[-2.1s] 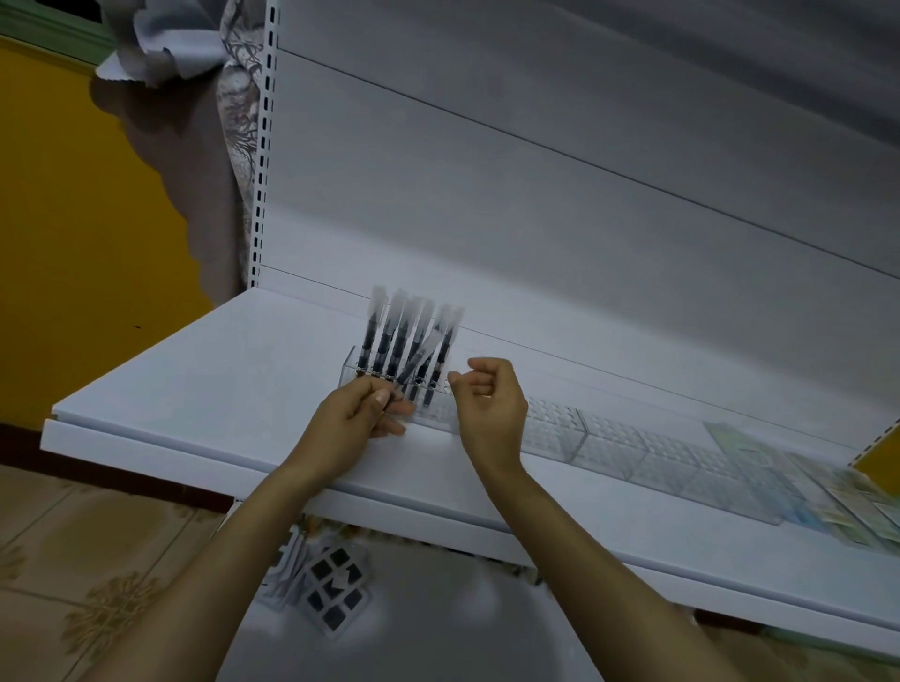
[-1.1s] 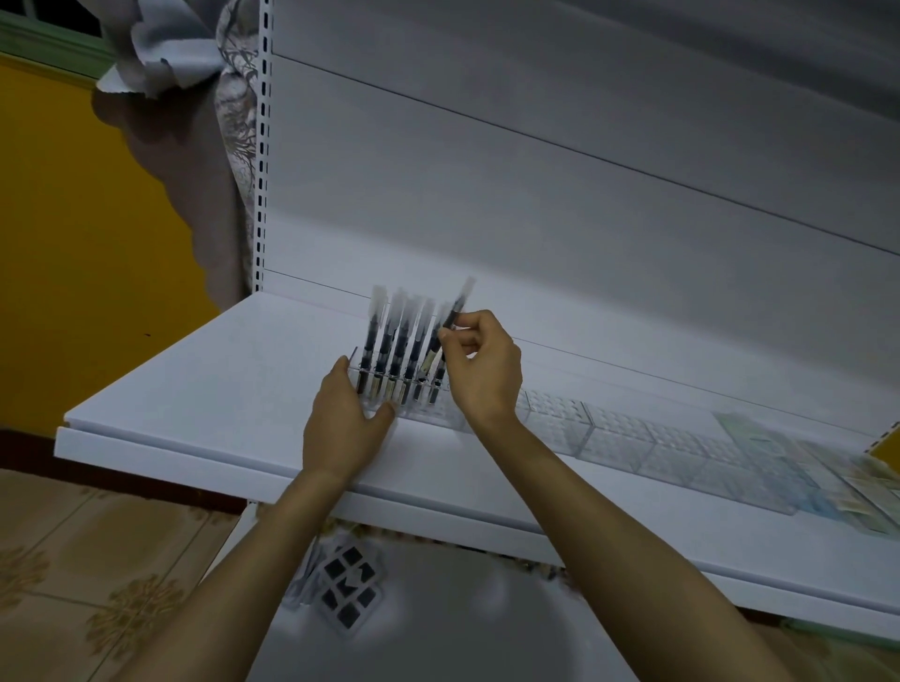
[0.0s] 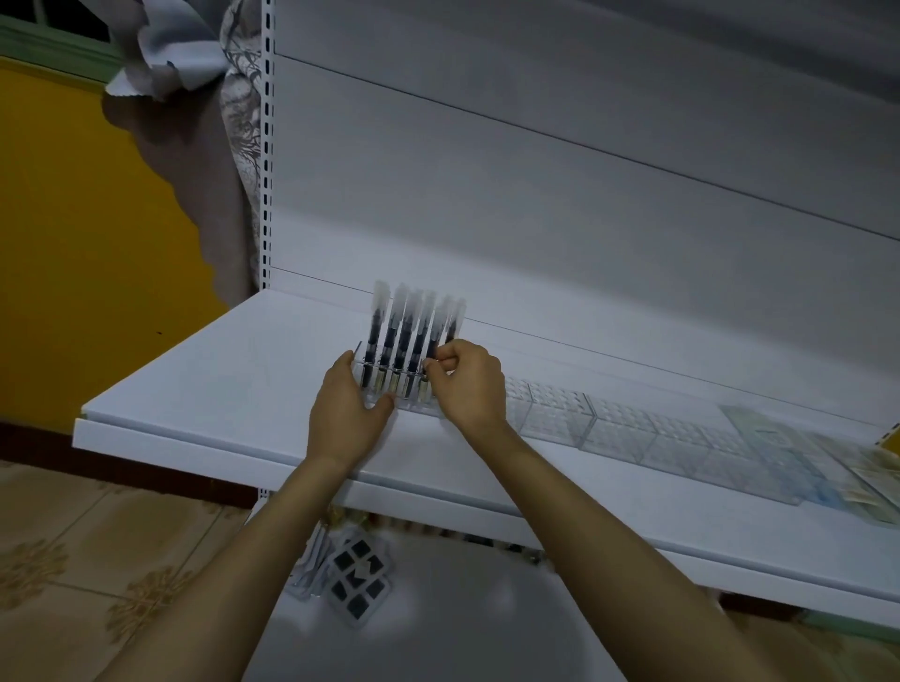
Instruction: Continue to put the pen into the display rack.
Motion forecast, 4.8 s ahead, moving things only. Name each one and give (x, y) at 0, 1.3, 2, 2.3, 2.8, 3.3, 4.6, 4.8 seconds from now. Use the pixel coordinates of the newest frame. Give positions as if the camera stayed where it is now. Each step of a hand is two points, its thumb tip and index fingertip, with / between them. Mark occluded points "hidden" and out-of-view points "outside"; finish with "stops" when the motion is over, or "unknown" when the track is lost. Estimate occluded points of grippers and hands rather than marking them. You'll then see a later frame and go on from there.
left hand: (392, 390)/(362, 353) outside outside outside outside outside outside outside
right hand: (429, 358)/(435, 356) outside outside outside outside outside outside outside

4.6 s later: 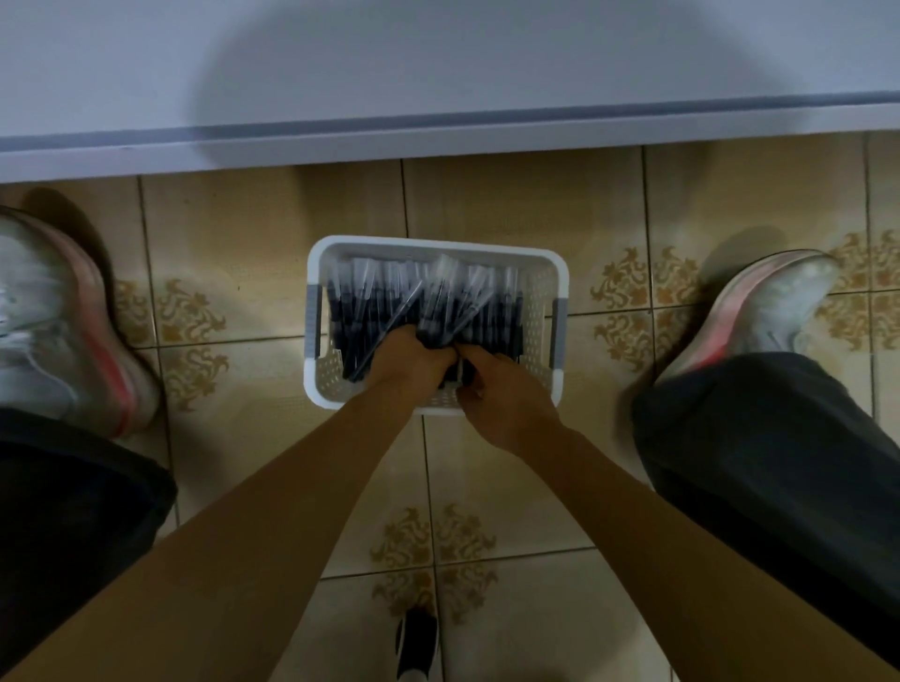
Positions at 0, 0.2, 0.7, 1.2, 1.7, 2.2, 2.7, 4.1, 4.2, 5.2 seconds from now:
bunch of black pens: (439, 309) (441, 312) (388, 363) hidden hidden hidden hidden hidden hidden hidden
left hand: (449, 350)/(438, 349) (442, 344)/(431, 354) (421, 397)/(450, 428) unknown
right hand: (459, 384)/(450, 341) (458, 385)/(452, 343) (507, 228)/(406, 274) unknown

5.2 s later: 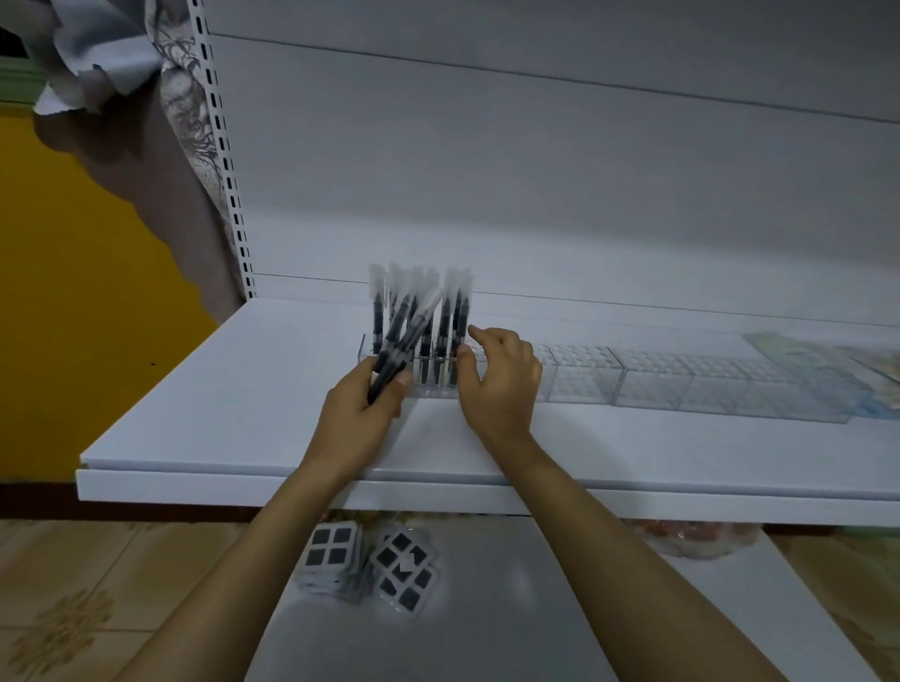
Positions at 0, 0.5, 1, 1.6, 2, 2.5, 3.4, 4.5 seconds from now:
bunch of black pens: (402, 346) (423, 323) (422, 322) (427, 324) (451, 335) (442, 331) (434, 332) (441, 326)
black pen with clear cap: hidden hidden hidden hidden (479, 329) (535, 278) (477, 317) (476, 313)
left hand: (407, 368)/(405, 387) (441, 340)/(450, 365) (439, 339)/(449, 363) (442, 339)/(447, 374) (468, 360)/(473, 372) (457, 355)/(449, 387) (451, 351)/(446, 383) (445, 344)/(464, 383)
right hand: (465, 347)/(467, 330) (463, 348)/(465, 347) (455, 348)/(461, 352) (461, 347)/(470, 345) (474, 335)/(466, 352) (540, 261)/(540, 259) (468, 321)/(476, 320) (499, 317)/(500, 302)

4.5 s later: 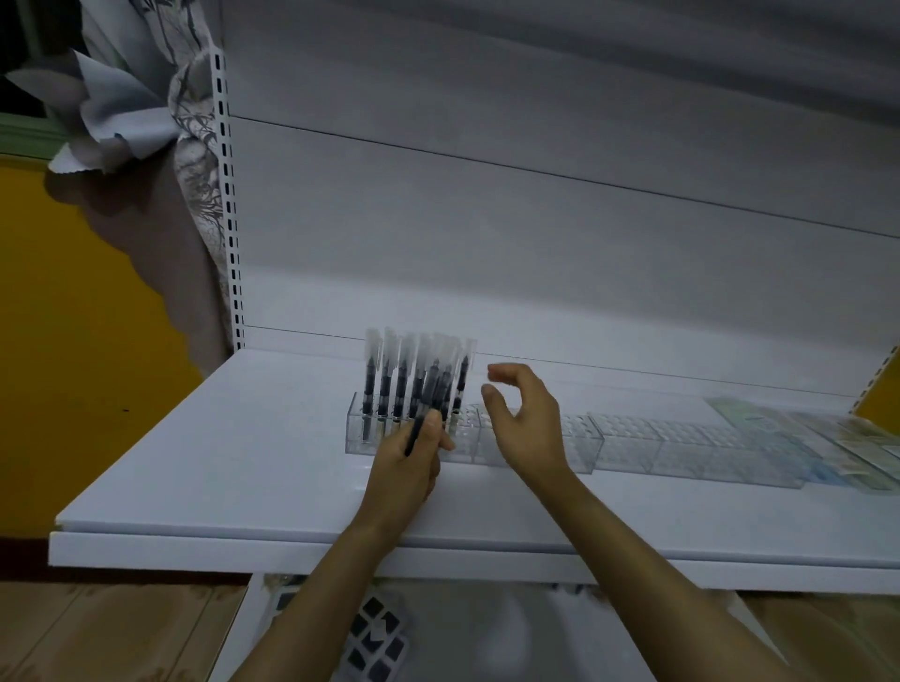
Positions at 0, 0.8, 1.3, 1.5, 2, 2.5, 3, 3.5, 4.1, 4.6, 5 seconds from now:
bunch of black pens: (432, 394) (459, 412) (457, 414) (452, 412) (431, 401) (403, 383) (412, 378) (403, 381) (403, 381) (408, 382) (435, 384)
black pen with clear cap: hidden (494, 433) (493, 435) (494, 421) (503, 368) (464, 385) (463, 386) (475, 394) (465, 386) stops
left hand: (435, 412)/(451, 448) (460, 431)/(479, 451) (457, 432)/(473, 453) (455, 428)/(462, 456) (436, 421)/(451, 448) (413, 402)/(431, 417) (418, 393)/(435, 406) (414, 395)/(432, 415) (410, 397)/(432, 415) (413, 397)/(433, 417) (440, 400)/(457, 430)
right hand: (485, 384)/(486, 369) (460, 443)/(444, 439) (466, 447)/(459, 434) (473, 429)/(462, 426) (490, 369)/(495, 375) (454, 389)/(463, 394) (450, 391)/(461, 396) (452, 399)/(460, 398) (454, 406)/(466, 402) (450, 406)/(480, 397) (469, 407)/(469, 396)

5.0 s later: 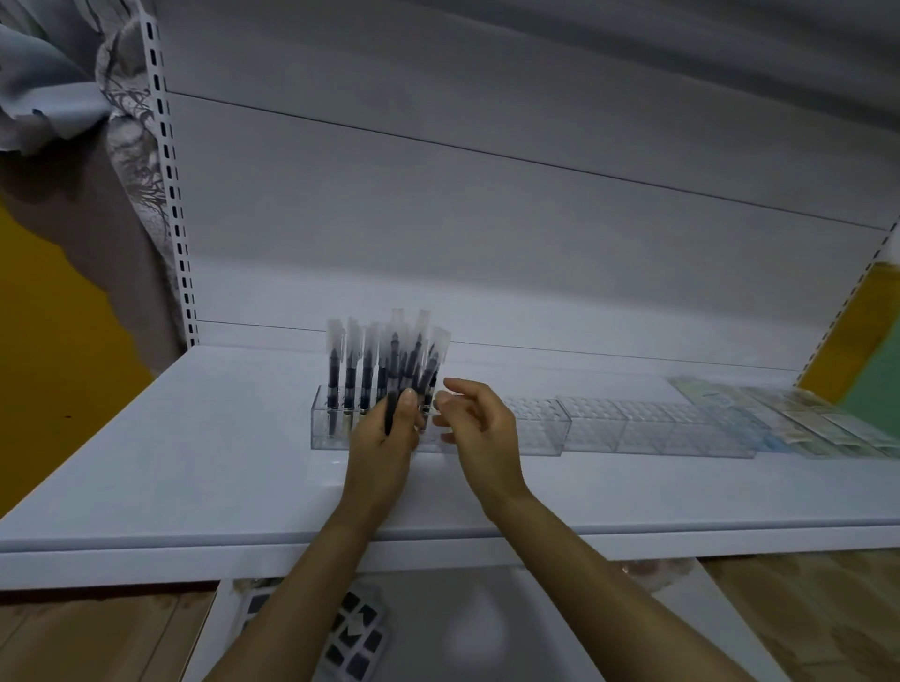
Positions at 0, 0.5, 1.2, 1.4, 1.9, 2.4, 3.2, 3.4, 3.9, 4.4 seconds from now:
black pen with clear cap: hidden (443, 383) (474, 366) (480, 345) (434, 377) (430, 383) hidden hidden hidden hidden
black pen with clear cap: hidden hidden hidden hidden hidden hidden (471, 347) (516, 324) (446, 366) (444, 376)
right hand: (438, 396)/(438, 385) (428, 400)/(429, 390) (474, 359)/(494, 347) (480, 341)/(492, 321) (436, 373)/(442, 362) (431, 382)/(440, 376) (479, 338)/(465, 332) (527, 320)/(517, 300) (453, 361)/(441, 361) (447, 370)/(444, 371)

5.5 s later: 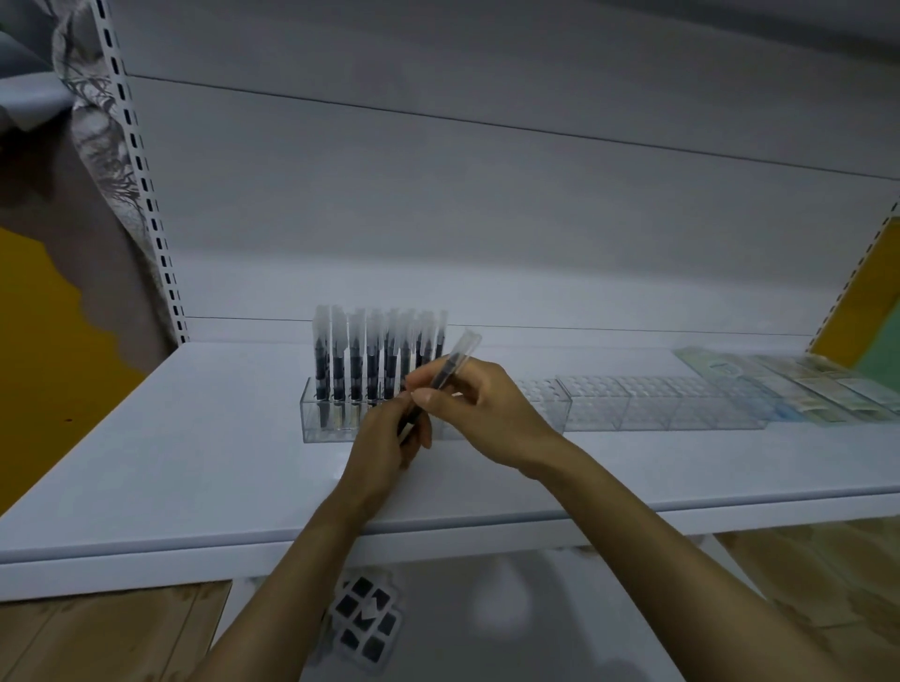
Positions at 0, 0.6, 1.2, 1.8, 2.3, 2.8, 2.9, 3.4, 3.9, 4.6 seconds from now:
black pen with clear cap: (439, 382) (491, 347) (451, 331) (454, 333) (437, 358) (441, 369) (442, 367) hidden hidden hidden
left hand: (402, 389)/(424, 437) (329, 433)/(286, 371) (341, 437)/(304, 386) (339, 435)/(306, 386) (341, 437)/(307, 389) (337, 440)/(309, 400) (329, 436)/(299, 397) (432, 667)/(414, 589) outside outside
right hand: (416, 390)/(409, 383) (477, 353)/(473, 340) (440, 333)/(452, 341) (442, 341)/(454, 351) (442, 364)/(456, 371) (432, 382)/(461, 387) (439, 385)/(464, 380) (499, 599)/(513, 565) outside outside

